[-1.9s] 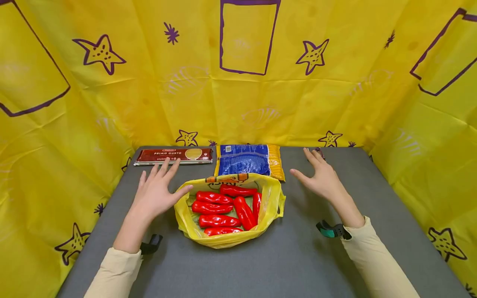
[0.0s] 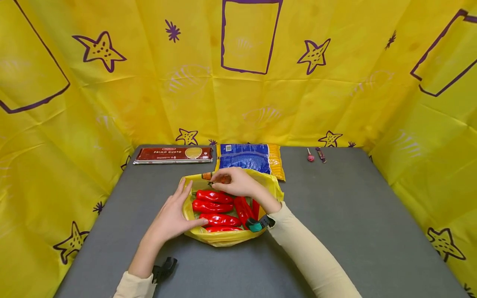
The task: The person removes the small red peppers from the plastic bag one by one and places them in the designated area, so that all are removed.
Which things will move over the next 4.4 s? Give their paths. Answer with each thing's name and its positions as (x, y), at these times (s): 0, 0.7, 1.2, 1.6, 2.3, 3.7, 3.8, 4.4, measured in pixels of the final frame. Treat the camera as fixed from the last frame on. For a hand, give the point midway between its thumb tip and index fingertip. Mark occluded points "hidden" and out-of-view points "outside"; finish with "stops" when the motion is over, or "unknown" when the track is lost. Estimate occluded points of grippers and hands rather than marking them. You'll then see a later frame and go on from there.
small red pepper: (233, 188) (231, 187) (233, 187) (232, 186) (230, 181) (298, 185) stops
right hand: (209, 186) (218, 189) (220, 189) (219, 187) (216, 184) (293, 169) (293, 171) (295, 174)

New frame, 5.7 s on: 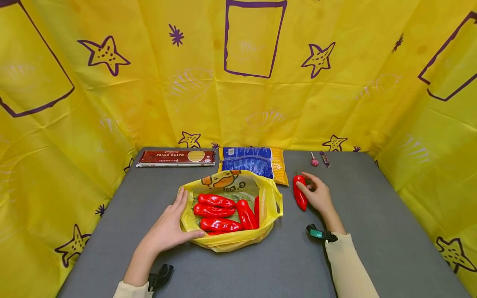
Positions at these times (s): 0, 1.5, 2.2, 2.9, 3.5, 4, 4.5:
right hand: (298, 179) (236, 176) (202, 184) (201, 196) (202, 200) (202, 198) (208, 195)

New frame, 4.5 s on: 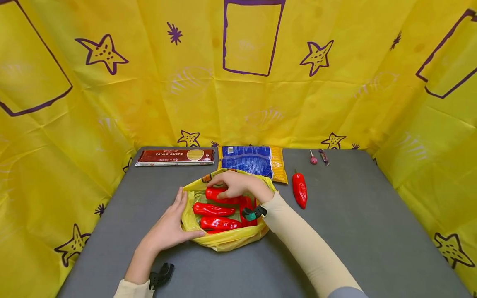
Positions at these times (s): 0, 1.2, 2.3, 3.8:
small red pepper: (222, 196) (256, 181) (318, 189) (323, 190)
right hand: (208, 194) (248, 170) (318, 178) (323, 178)

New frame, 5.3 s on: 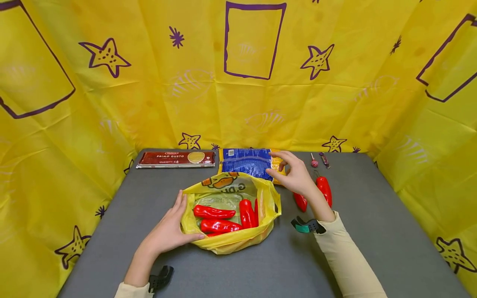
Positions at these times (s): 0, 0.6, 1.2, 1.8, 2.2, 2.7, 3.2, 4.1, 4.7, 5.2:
small red pepper: (213, 213) (213, 213) (213, 213) (213, 213) (213, 213) (214, 212) (213, 211) (222, 209) (228, 205) (234, 202)
right hand: (266, 163) (226, 163) (204, 180) (197, 196) (196, 203) (195, 211) (192, 212) (205, 207) (213, 200) (222, 195)

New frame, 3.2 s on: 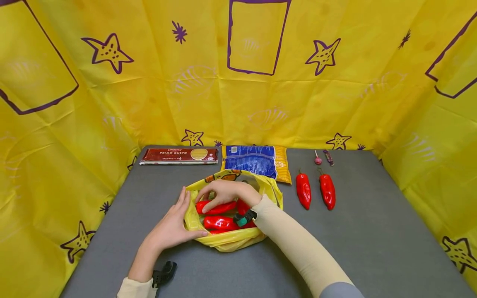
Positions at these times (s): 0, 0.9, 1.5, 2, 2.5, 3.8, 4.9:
small red pepper: (216, 208) (224, 206) (231, 202) (237, 199) (248, 197) (298, 197) (349, 198)
right hand: (195, 209) (208, 204) (216, 197) (225, 193) (236, 188) (292, 185) (346, 187)

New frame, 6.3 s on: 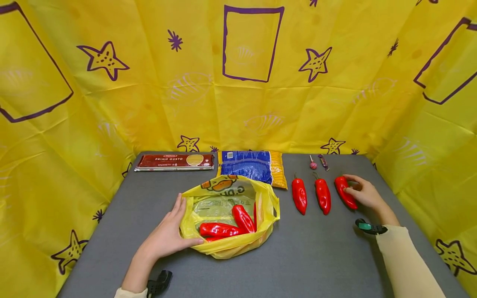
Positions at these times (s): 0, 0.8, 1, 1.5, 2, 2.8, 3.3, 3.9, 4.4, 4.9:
right hand: (343, 183) (345, 183) (346, 183) (344, 175) (307, 170) (237, 172) (207, 187) (200, 209) (203, 225) (204, 231)

